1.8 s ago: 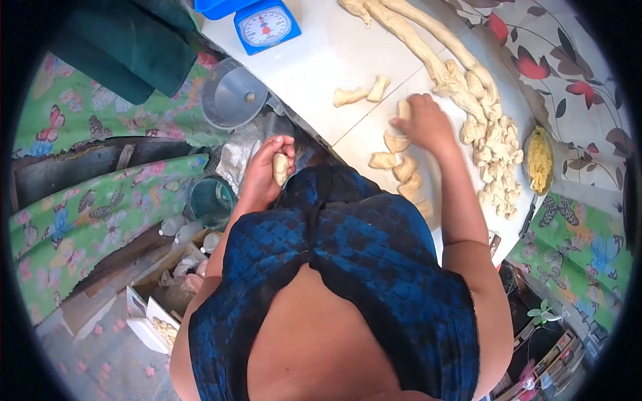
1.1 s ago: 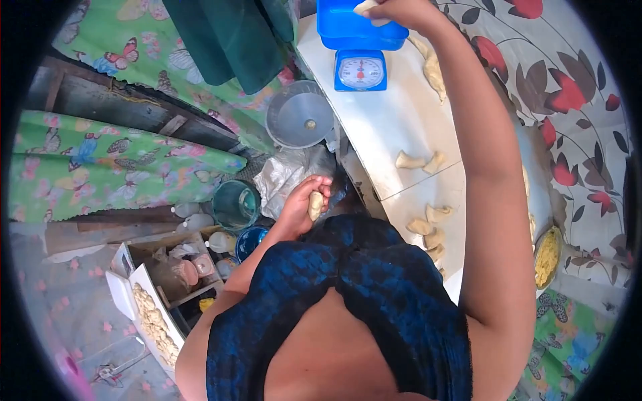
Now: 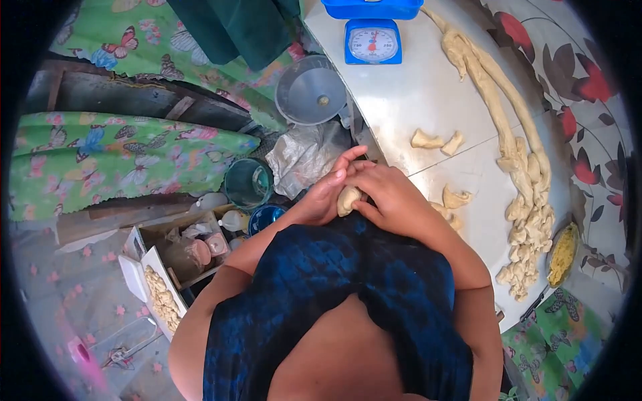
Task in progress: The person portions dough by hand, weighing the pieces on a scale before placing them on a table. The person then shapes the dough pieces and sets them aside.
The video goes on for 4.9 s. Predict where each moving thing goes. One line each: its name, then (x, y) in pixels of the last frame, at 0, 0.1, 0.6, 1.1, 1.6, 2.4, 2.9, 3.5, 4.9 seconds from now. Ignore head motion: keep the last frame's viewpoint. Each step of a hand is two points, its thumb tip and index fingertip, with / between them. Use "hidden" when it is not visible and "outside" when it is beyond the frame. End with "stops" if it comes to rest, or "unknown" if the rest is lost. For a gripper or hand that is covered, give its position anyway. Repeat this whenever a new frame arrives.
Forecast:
lump of dough: (347, 200) (350, 205) (368, 173) (368, 178) (369, 161) (327, 155) (319, 169) (329, 175) (318, 173)
left hand: (343, 167)/(366, 150) (348, 172)/(369, 155) (360, 175)/(369, 171) (369, 170)/(373, 171) (373, 168)/(375, 167) (326, 136)/(331, 147) (320, 151)/(321, 161) (333, 160)/(337, 149) (320, 158)/(325, 156)
right hand: (359, 202)/(357, 192) (362, 203)/(359, 194) (392, 165)/(387, 155) (379, 182)/(373, 168) (397, 158)/(390, 150) outside outside outside outside

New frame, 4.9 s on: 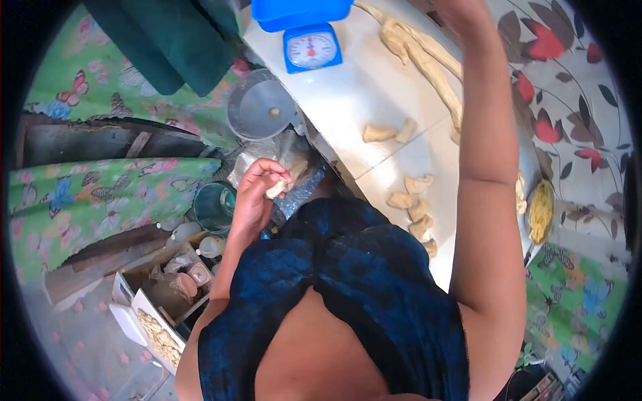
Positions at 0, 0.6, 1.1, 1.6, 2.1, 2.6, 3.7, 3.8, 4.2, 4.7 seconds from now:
lump of dough: (276, 188) (301, 189) (289, 200) (287, 198) (274, 200) (279, 197) (321, 200) (312, 204) (314, 204) (347, 201)
cut dough piece: hidden (548, 180) (472, 157) hidden hidden hidden hidden hidden hidden hidden
cut dough piece: (418, 210) (418, 210) (418, 210) (432, 110) outside (292, 1) stops
cut dough piece: (420, 228) (420, 228) (420, 228) (420, 228) (420, 228) (420, 228) (437, 185) (411, 141) stops
left hand: (276, 174)/(280, 171) (303, 173)/(309, 173) (289, 184)/(295, 183) (288, 183)/(293, 183) (273, 183)/(278, 185) (278, 181)/(283, 183) (326, 182)/(332, 188) (316, 183)/(321, 191) (317, 183)/(326, 192) (352, 204)/(358, 179)
right hand: outside (554, 182)/(553, 167) (425, 218)/(436, 207) (441, 109)/(442, 86) outside outside (453, 195)/(459, 187) (439, 188)/(444, 169) (424, 186)/(427, 176) (348, 216)/(344, 194)

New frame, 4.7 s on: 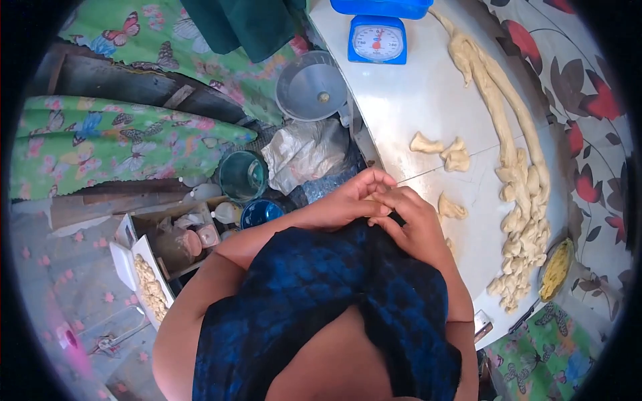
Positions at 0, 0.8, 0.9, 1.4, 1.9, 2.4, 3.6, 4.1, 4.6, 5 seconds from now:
lump of dough: (379, 205) (377, 201) (374, 198) (361, 186) (334, 179) (328, 180) (335, 180) (331, 170) (335, 179) (356, 198)
cut dough piece: outside outside outside outside outside outside outside outside (454, 34) (503, 165)
left hand: (384, 209)/(396, 185) (386, 208)/(386, 201) (384, 207)/(386, 200) (372, 191)/(369, 186) (339, 176)/(344, 171) (332, 168)/(338, 170) (341, 171)/(347, 169) (335, 159)/(341, 158) (341, 166)/(346, 165) (364, 184)/(369, 186)
right hand: (377, 221)/(379, 196) (392, 212)/(391, 200) (391, 210)/(391, 198) (449, 118)/(446, 110) outside outside outside outside (465, 37)/(441, 17) (504, 167)/(506, 142)

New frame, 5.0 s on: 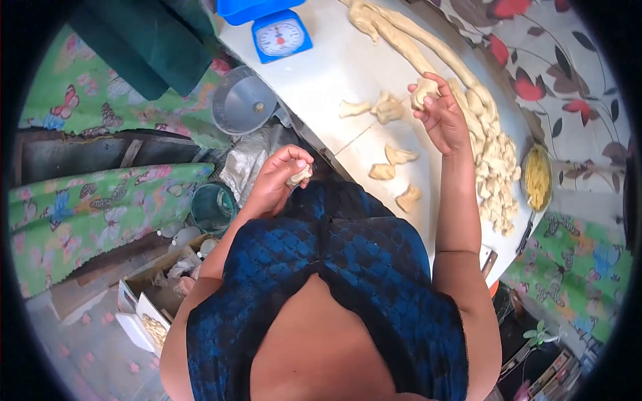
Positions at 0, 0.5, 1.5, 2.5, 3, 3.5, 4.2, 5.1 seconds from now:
lump of dough: (300, 175) (307, 183) (304, 183) (280, 173) (273, 153) (274, 143) (288, 149) (278, 145)
cut dough piece: (424, 93) (459, 125) hidden hidden hidden hidden hidden hidden
curved dough piece: (399, 155) (399, 155) (393, 151) (293, 42) outside stops
left hand: (302, 160)/(308, 160) (309, 166)/(315, 168) (307, 169)/(312, 169) (279, 158)/(286, 161) (273, 158)/(278, 137) (266, 143)/(274, 129) (291, 147)/(290, 142) (284, 141)/(293, 133)
right hand: (428, 96)/(422, 74) (461, 128)/(465, 112) (405, 155)/(401, 144) (306, 46)/(297, 33) outside (272, 92)/(248, 75) (305, 152)/(290, 143) (290, 148)/(280, 137)

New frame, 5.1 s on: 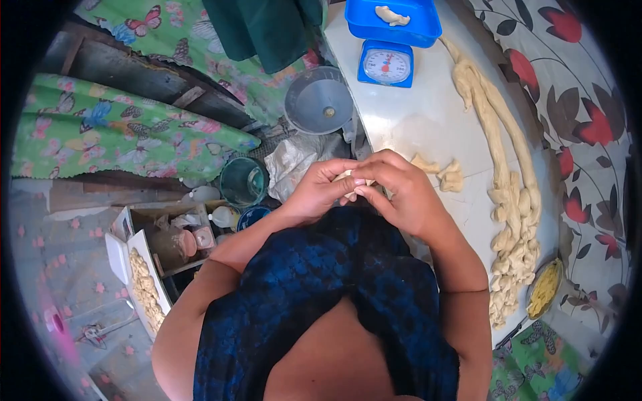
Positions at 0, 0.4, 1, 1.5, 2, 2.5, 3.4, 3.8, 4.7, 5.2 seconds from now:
lump of dough: (353, 178) (347, 184) (336, 184) (333, 185) (330, 188) (326, 191) (321, 178) (324, 180) (309, 171) (332, 163)
small dough bit: hidden hidden (470, 17) outside (362, 5) stops
small dough bit: hidden hidden hidden hidden hidden hidden hidden hidden (442, 67) (343, 161)
left hand: (359, 176)/(369, 171) (355, 181)/(362, 179) (339, 190)/(347, 185) (336, 187)/(344, 184) (333, 189)/(340, 188) (328, 191)/(337, 189) (319, 178)/(330, 164) (330, 182)/(332, 158) (298, 164)/(312, 154) (332, 161)/(335, 156)
right hand: (365, 190)/(362, 176) (370, 189)/(363, 183) (478, 24)/(475, 14) outside outside outside (331, 133)/(309, 105) (337, 193)/(328, 182) (447, 77)/(445, 54) (341, 168)/(334, 149)

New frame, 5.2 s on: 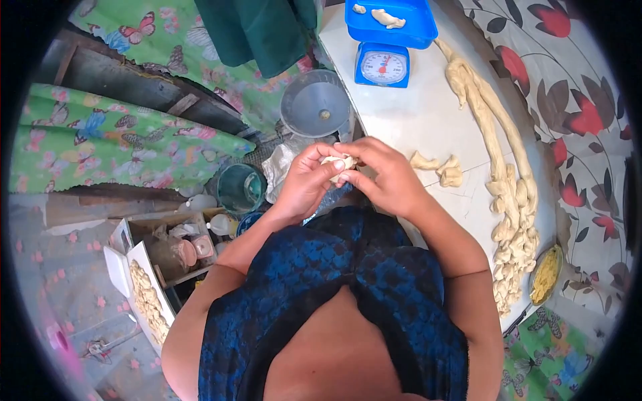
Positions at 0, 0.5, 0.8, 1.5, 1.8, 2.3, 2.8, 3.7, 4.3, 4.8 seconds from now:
lump of dough: (339, 163) (328, 181) (319, 178) (312, 175) (312, 177) (313, 180) (315, 181) (306, 178) (310, 178) (314, 181)
small dough bit: (359, 9) (359, 9) (359, 9) (359, 9) (359, 9) (359, 9) (359, 9) (356, 7) outside hidden
small dough bit: (350, 161) (442, 81) (458, 5) (395, 1) (399, 9) (399, 9) (399, 9) (396, 2) outside hidden
left hand: (339, 161)/(341, 157) (331, 178)/(330, 174) (319, 171)/(323, 154) (314, 171)/(319, 158) (315, 172)/(320, 162) (313, 171)/(320, 166) (312, 168)/(323, 168) (305, 166)/(314, 165) (307, 163)/(317, 166) (312, 164)/(322, 167)
right hand: (349, 167)/(342, 149) (443, 82)/(440, 71) (462, 14)/(460, 2) outside outside outside outside (364, 5)/(372, 2) outside (385, 21)/outside

